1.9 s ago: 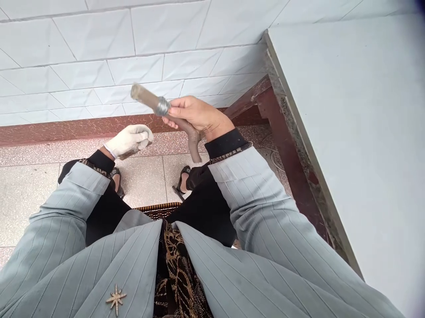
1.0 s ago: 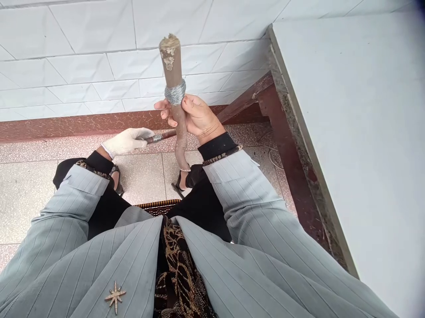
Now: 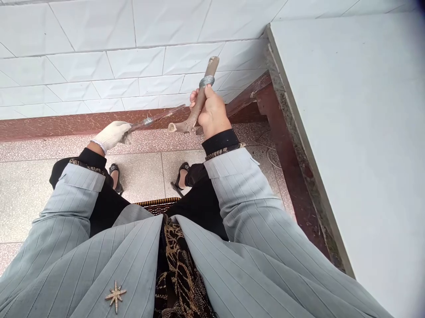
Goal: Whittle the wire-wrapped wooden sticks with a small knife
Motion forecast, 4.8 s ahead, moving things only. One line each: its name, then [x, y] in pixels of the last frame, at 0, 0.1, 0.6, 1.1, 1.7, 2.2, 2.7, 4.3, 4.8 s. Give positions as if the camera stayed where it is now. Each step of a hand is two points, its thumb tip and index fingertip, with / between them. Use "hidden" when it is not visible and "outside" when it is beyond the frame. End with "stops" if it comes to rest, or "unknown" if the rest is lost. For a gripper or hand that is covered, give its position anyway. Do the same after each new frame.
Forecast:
thick crooked wire-wrapped stick: [201, 97] [189, 95] [159, 120] [172, 113] [163, 118] [171, 143] [163, 120] [156, 115] [157, 117]
thin reddish wire-wrapped stick: [156, 118] [156, 123] [147, 158] [152, 151] [149, 150] [143, 156] [145, 127] [135, 102] [125, 98]
left hand: [132, 129]/[134, 135] [126, 134]/[126, 136] [156, 135]/[158, 122] [152, 141]/[154, 145] [147, 137]/[147, 141] [152, 144]/[148, 148] [133, 122]/[141, 114] [100, 111]/[111, 111] [100, 103]/[112, 106]
right hand: [203, 74]/[189, 93] [190, 79]/[178, 93] [152, 107]/[151, 119] [163, 110]/[163, 115] [154, 118]/[156, 121] [172, 147]/[173, 149] [168, 116]/[152, 122] [155, 108]/[149, 111] [158, 110]/[145, 111]

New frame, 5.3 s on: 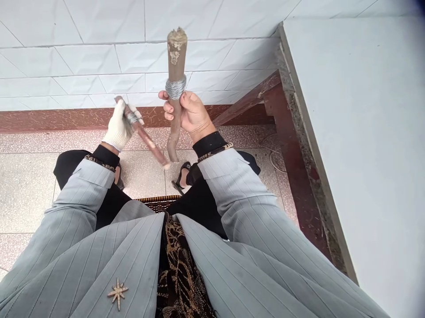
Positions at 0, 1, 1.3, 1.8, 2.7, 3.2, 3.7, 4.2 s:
thick crooked wire-wrapped stick: [176, 97] [193, 86] [191, 88] [213, 77] [172, 126] [182, 101] [175, 142] [174, 121]
thin reddish wire-wrapped stick: [142, 133] [133, 122] [129, 99] [140, 122] [138, 165] [151, 154] [146, 168] [148, 146]
left hand: [126, 96]/[134, 110] [114, 104]/[106, 107] [96, 108]/[101, 115] [117, 124]/[113, 123] [160, 142]/[160, 147] [165, 138]/[161, 144] [160, 135]/[156, 137] [160, 134]/[155, 140]
right hand: [176, 89]/[164, 97] [192, 73]/[180, 86] [189, 80]/[179, 88] [220, 67]/[203, 74] [168, 131]/[172, 132] [172, 96]/[174, 106] [174, 152]/[170, 151] [169, 124]/[171, 125]

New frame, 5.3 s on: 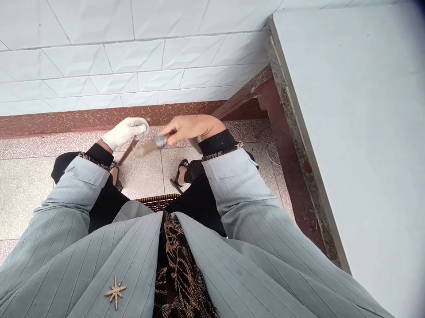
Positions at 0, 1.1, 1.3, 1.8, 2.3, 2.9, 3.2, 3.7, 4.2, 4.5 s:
thick crooked wire-wrapped stick: [168, 139] [163, 125] [161, 116] [160, 116] [159, 118] [160, 116] [163, 115] [166, 126] [167, 150] [172, 133]
thin reddish wire-wrapped stick: [130, 148] [143, 135] [143, 125] [147, 124] [142, 135] [137, 146] [139, 156] [150, 156] [143, 161] [147, 172]
left hand: [150, 130]/[148, 134] [147, 122]/[150, 124] [144, 117]/[148, 115] [149, 117]/[144, 115] unknown
right hand: [165, 143]/[163, 143] [153, 126]/[154, 130] [157, 108]/[156, 118] [153, 104]/[157, 114] [151, 108]/[156, 117] [150, 105]/[155, 115] [154, 111]/[158, 117] [162, 130]/[163, 129] [163, 161]/[164, 160] [168, 139]/[165, 143]

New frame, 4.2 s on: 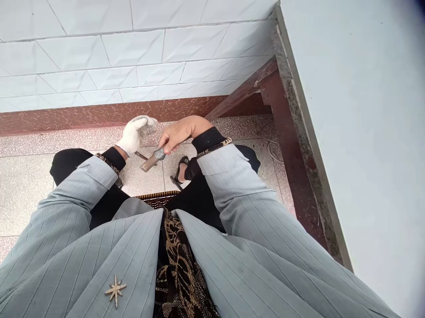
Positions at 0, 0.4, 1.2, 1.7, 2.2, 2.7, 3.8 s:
thick crooked wire-wrapped stick: [167, 147] [172, 129] [165, 110] [169, 106] [171, 103] [174, 100] [173, 106]
thin reddish wire-wrapped stick: [143, 157] [147, 168] [145, 158] [150, 153] [135, 157] [139, 148] [142, 153]
left hand: [152, 123]/[153, 127] [160, 135]/[159, 141] [153, 119]/[154, 123] [156, 127]/[156, 131] [143, 125]/[145, 124] [154, 131]/[153, 135] [154, 135]/[151, 138]
right hand: [162, 158]/[163, 157] [168, 135]/[165, 139] [154, 101]/[159, 112] [164, 110]/[162, 105] unknown

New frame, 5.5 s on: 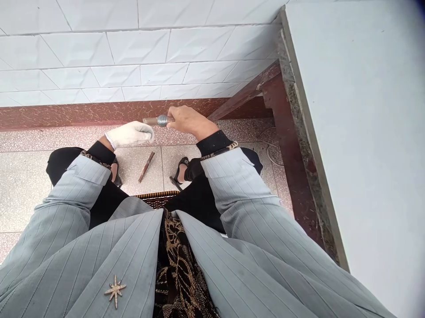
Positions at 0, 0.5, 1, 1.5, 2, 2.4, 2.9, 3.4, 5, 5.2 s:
thick crooked wire-wrapped stick: [170, 121] [166, 119] [171, 129] [181, 94] [173, 121] [162, 138] [164, 131] [167, 140] [169, 131] [170, 128]
thin reddish wire-wrapped stick: [146, 167] [136, 162] [145, 156] [138, 150] [142, 156] [131, 151] [146, 162] [143, 158] hidden [153, 135]
left hand: [153, 141]/[152, 142] [150, 127]/[150, 130] [151, 135]/[149, 138] [152, 133]/[151, 137] [150, 140]/[147, 144] [144, 131]/[144, 132] [153, 145]/[152, 149] [151, 153]/[149, 156] unknown
right hand: [168, 128]/[167, 121] [161, 129]/[159, 124] [169, 135]/[168, 131] [174, 94]/[177, 95] [172, 127]/[171, 123] [165, 144]/[157, 140] [163, 135]/[158, 128] [166, 145]/[166, 145] [161, 131]/[165, 136] [164, 126]/[166, 131]

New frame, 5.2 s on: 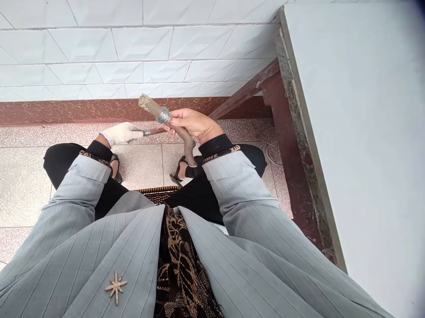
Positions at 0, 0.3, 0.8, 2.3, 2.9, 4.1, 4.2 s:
thick crooked wire-wrapped stick: [172, 124] [181, 109] [178, 112] [167, 146] [173, 114] [170, 142] [169, 150]
thin reddish wire-wrapped stick: [154, 132] [151, 124] [153, 132] [146, 160] [141, 157] stops
left hand: [145, 137]/[143, 140] [145, 128]/[142, 135] [136, 136]/[131, 140] [150, 136]/[152, 139] [155, 136]/[154, 142] [153, 143]/[152, 146] [153, 141]/[152, 144]
right hand: [166, 121]/[167, 127] [180, 104]/[174, 110] [177, 105]/[172, 110] [168, 154]/[168, 154] [169, 118]/[171, 119] [172, 146]/[173, 147] [172, 156]/[173, 156]

